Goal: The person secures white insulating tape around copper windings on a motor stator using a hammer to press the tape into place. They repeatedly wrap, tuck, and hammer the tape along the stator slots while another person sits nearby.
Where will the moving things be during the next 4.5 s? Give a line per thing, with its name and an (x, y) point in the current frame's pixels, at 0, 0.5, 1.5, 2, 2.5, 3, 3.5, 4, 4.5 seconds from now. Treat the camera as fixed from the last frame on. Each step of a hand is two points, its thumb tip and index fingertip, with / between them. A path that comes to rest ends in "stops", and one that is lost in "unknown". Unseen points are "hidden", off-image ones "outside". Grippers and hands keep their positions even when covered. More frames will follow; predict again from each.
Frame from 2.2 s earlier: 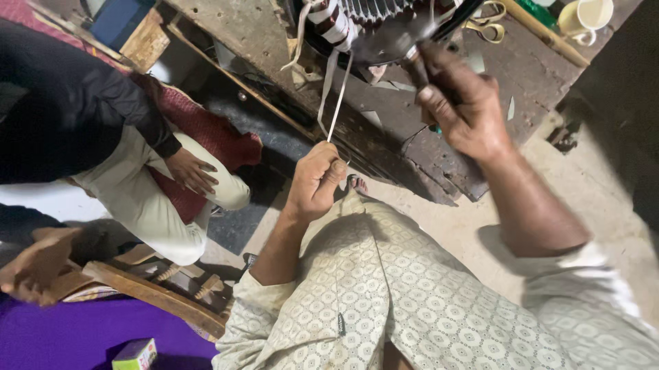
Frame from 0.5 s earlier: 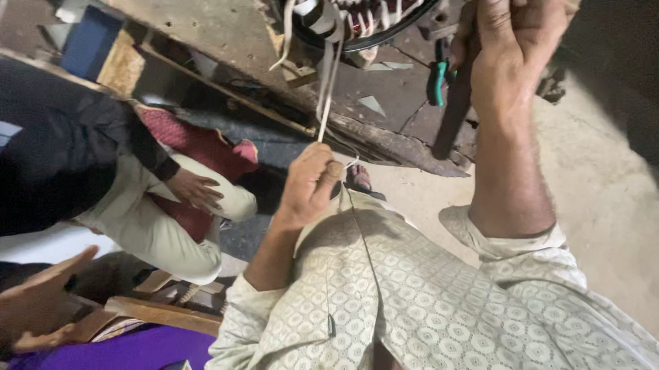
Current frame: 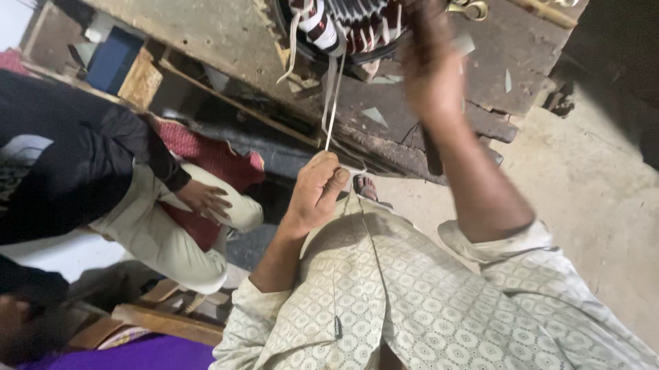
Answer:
ball-peen hammer with dark handle: (420, 82) (401, 84) (407, 82) (419, 88) (471, 136) (430, 95) (407, 84) (469, 129) (451, 116)
white insulating tape strip: (332, 123) (335, 119) (338, 118) (334, 124) (322, 131) (315, 131) (322, 130) (324, 125) (314, 117)
left hand: (348, 171)/(333, 178) (350, 170)/(335, 176) (354, 169)/(339, 174) (349, 174)/(334, 180) (344, 186)/(332, 192) (342, 188)/(329, 195) (344, 185)/(333, 190) (350, 185)/(336, 187) (344, 164)/(330, 169)
right hand: (417, 40)/(423, 8) (387, 61)/(408, 12) (390, 64)/(411, 15) (407, 80)/(424, 38) (432, 123)/(441, 106) (406, 80)/(416, 54) (405, 56)/(410, 27) (442, 108)/(452, 93) (330, 50)/(335, 18)

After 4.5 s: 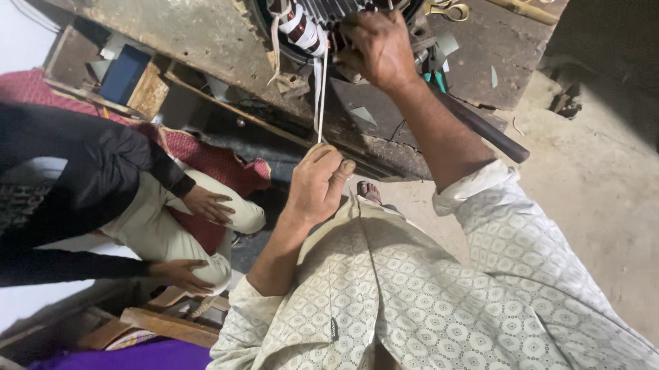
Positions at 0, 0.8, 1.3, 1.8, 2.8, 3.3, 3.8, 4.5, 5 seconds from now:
white insulating tape strip: (321, 118) (334, 136) (344, 120) (334, 125) (336, 125) (337, 117) (341, 116) (344, 113) (318, 83)
left hand: (352, 163)/(338, 169) (373, 196)/(358, 195) (317, 66)/(319, 41) (306, 50)/(298, 22) (303, 61)/(282, 16) (298, 80)/(298, 50) (286, 51)/(285, 13) (298, 103)/(294, 91) (329, 115)/(314, 108)
right hand: (338, 56)/(343, 25) (328, 87)/(324, 72) (327, 84)/(319, 71) (328, 89)/(322, 76) (328, 86)/(323, 76) (321, 82)/(314, 77) (331, 79)/(323, 69) (328, 78)/(323, 71) (343, 59)/(341, 56)

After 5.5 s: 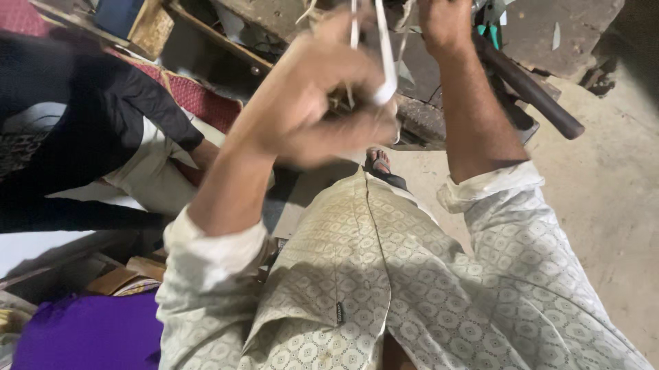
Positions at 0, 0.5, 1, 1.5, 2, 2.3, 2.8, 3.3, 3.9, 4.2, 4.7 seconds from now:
ball-peen hammer with dark handle: (518, 80) (518, 80) (518, 80) (518, 80) (518, 80) (518, 80) (518, 80) (518, 80) (518, 80) (518, 80) (504, 90)
white insulating tape strip: (385, 62) (209, 143) (299, 99) (364, 4) (338, 63) (328, 87) (313, 115) (332, 39) (347, 11) (344, 13) (332, 12)
left hand: (370, 133)/(358, 127) (34, 283)/(32, 277) (228, 158)/(219, 153) (363, 18)/(348, 17) (323, 125)/(304, 146) (297, 183)/(275, 196) (285, 197)/(279, 193) (339, 44)/(342, 50) (376, 67)/(348, 80) (369, 79)/(344, 83) (335, 66)/(324, 79)

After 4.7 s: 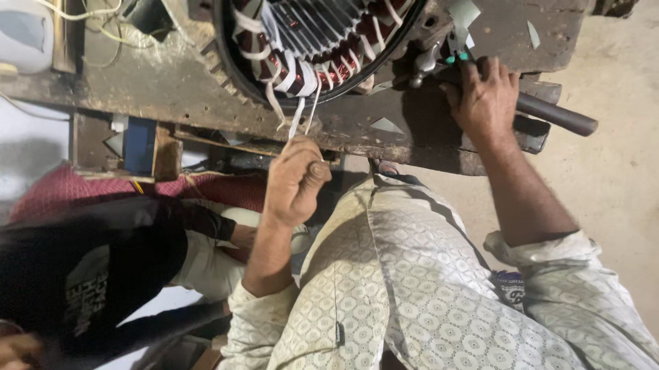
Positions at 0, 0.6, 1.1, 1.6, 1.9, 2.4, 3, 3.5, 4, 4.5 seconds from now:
ball-peen hammer with dark handle: (505, 97) (437, 76) (424, 108) (458, 81) (434, 85) (442, 58) (445, 55) (508, 97) (507, 98) (499, 81)
white insulating tape strip: (311, 118) (317, 117) (319, 115) (320, 114) (319, 115) (320, 115) (324, 114) (328, 110) (327, 113) (326, 118)
left hand: (331, 166)/(324, 171) (336, 168)/(331, 176) (335, 168)/(335, 176) (339, 170)/(335, 180) (340, 167)/(333, 176) (342, 168)/(334, 177) (344, 166)/(337, 176) (362, 163)/(351, 168) (370, 159)/(353, 167) (373, 158)/(360, 163)
right hand: (443, 87)/(469, 60) (393, 119)/(383, 92) (382, 126)/(376, 98) (461, 79)/(438, 76) (407, 79)/(391, 66) (441, 35)/(418, 16) (436, 43)/(415, 33) (488, 68)/(498, 43) (455, 65)/(463, 46) (336, 81)/(329, 50)

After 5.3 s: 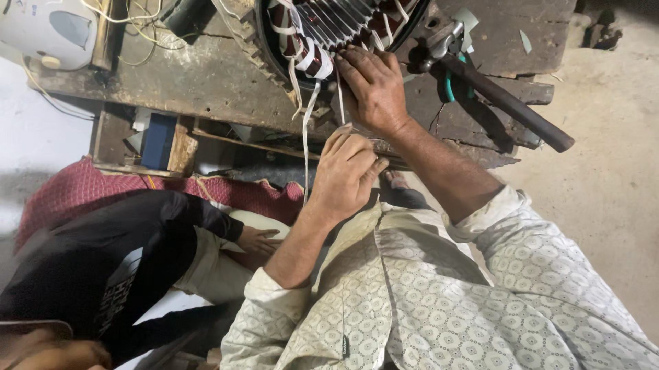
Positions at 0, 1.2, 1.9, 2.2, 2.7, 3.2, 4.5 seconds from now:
white insulating tape strip: (342, 108) (367, 115) (370, 115) (367, 112) (369, 106) (317, 146) (361, 117)
left hand: (389, 165)/(373, 165) (331, 59)/(322, 37) (316, 46)/(307, 14) (316, 56)/(314, 24) (324, 116)/(324, 100) (361, 312)/(346, 290) (333, 79)/(319, 88)
right hand: (332, 83)/(338, 54) (345, 86)/(343, 72) (348, 84)/(344, 68) (348, 83)/(344, 66) (341, 77)/(336, 58) (348, 68)/(343, 56) (347, 60)/(342, 52)

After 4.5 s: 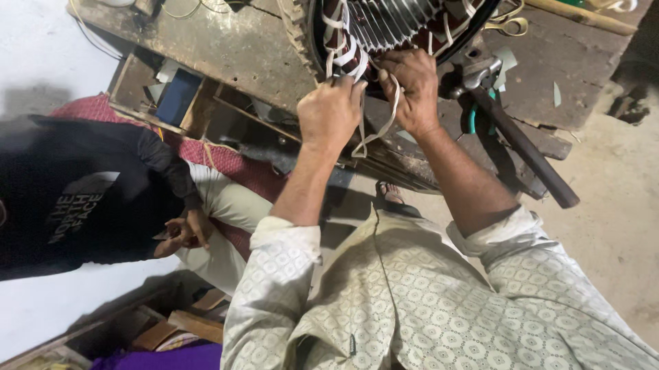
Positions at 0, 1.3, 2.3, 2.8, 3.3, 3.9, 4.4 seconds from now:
ball-peen hammer with dark handle: (517, 139) (517, 139) (517, 139) (519, 141) (369, 146) (363, 150) (430, 126)
white insulating tape strip: (379, 128) (357, 101) (343, 114) (338, 111) (337, 115) (331, 119) (325, 120)
left hand: (362, 86)/(346, 90) (357, 117)/(346, 122) (366, 176)/(346, 174) (356, 172)/(342, 166) (354, 177)/(339, 171) (351, 179)/(338, 172) (283, 106)/(290, 135)
right hand: (380, 70)/(378, 62) (375, 89)/(376, 65) (366, 89)/(376, 72) (489, 122)/(508, 113) (372, 145)/(381, 140) (367, 139)/(384, 130) (424, 112)/(426, 87)

